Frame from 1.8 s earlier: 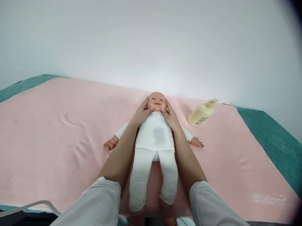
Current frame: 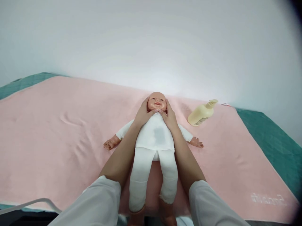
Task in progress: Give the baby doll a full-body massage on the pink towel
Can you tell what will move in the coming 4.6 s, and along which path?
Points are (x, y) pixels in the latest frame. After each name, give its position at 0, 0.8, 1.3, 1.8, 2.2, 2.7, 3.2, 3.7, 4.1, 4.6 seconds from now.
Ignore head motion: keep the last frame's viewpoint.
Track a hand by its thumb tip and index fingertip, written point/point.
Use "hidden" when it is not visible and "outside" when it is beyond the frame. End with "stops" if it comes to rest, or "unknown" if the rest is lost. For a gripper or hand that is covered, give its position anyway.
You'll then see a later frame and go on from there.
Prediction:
left hand: (158, 109)/(149, 97) (155, 106)/(148, 97) (153, 105)/(148, 96) (157, 108)/(149, 96) (158, 110)/(149, 96) (157, 108)/(149, 96) (155, 106)/(148, 96) (154, 104)/(148, 95) (157, 107)/(148, 96) (158, 110)/(149, 96)
right hand: (159, 109)/(166, 98) (162, 107)/(167, 98) (165, 106)/(166, 97) (162, 107)/(167, 98) (158, 109)/(166, 98) (160, 108)/(166, 98) (163, 106)/(167, 98) (165, 106)/(167, 98) (162, 107)/(167, 98) (158, 109)/(166, 98)

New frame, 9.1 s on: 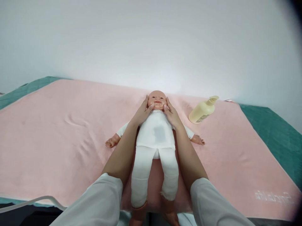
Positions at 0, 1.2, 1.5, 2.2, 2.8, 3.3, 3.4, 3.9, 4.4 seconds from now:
left hand: (154, 104)/(147, 94) (156, 107)/(148, 95) (155, 106)/(147, 95) (155, 105)/(147, 94) (153, 103)/(147, 94) (151, 102)/(147, 95) (151, 102)/(147, 95) (151, 101)/(147, 95) (185, 90)/(183, 105)
right hand: (164, 104)/(167, 97) (161, 106)/(166, 97) (162, 105)/(167, 97) (165, 105)/(167, 96) (165, 105)/(167, 96) (165, 105)/(167, 96) (165, 105)/(167, 96) (166, 105)/(170, 99) (231, 86)/(218, 92)

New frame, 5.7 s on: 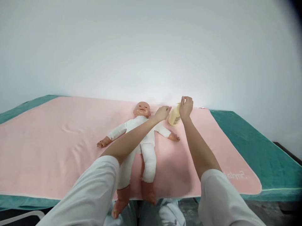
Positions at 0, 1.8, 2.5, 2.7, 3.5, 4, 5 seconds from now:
left hand: (171, 107)/(169, 115) (141, 128)/(145, 122) (128, 125)/(136, 126) (136, 133)/(142, 134) (141, 134)/(145, 126) (131, 127)/(134, 121) (131, 127)/(133, 121)
right hand: (184, 97)/(180, 100) (146, 124)/(143, 115) (137, 132)/(133, 129) (140, 127)/(137, 121) (150, 123)/(149, 117) (143, 130)/(139, 127) (145, 129)/(143, 122)

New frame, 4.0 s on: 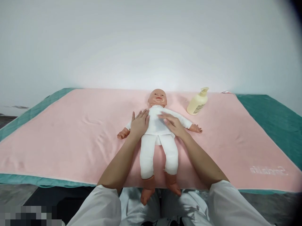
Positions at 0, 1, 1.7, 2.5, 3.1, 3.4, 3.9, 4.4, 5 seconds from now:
left hand: (148, 117)/(150, 110) (148, 117)/(149, 111) (158, 128)/(163, 130) (149, 117)/(151, 112) (146, 117)/(147, 111) (146, 117)/(147, 111) (146, 117)/(147, 111) (156, 126)/(162, 125) (158, 128)/(166, 127)
right hand: (164, 121)/(157, 117) (163, 118)/(160, 111) (166, 117)/(163, 111) (166, 117)/(162, 112) (162, 128)/(153, 125) (159, 129)/(151, 127) (166, 118)/(163, 111) (167, 117)/(165, 111) (167, 117)/(165, 112)

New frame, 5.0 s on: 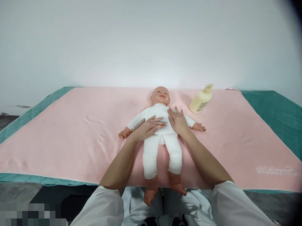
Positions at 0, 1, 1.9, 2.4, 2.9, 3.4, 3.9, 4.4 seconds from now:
left hand: (160, 127)/(168, 126) (148, 116)/(149, 110) (148, 116)/(149, 110) (148, 116)/(149, 110) (148, 116)/(149, 110) (148, 116)/(149, 110) (145, 121)/(147, 117) (139, 132)/(140, 129)
right hand: (169, 116)/(167, 110) (166, 121)/(160, 113) (162, 123)/(157, 115) (169, 117)/(167, 111) (170, 117)/(168, 111) (170, 117)/(168, 111) (181, 120)/(178, 114) (184, 128)/(180, 125)

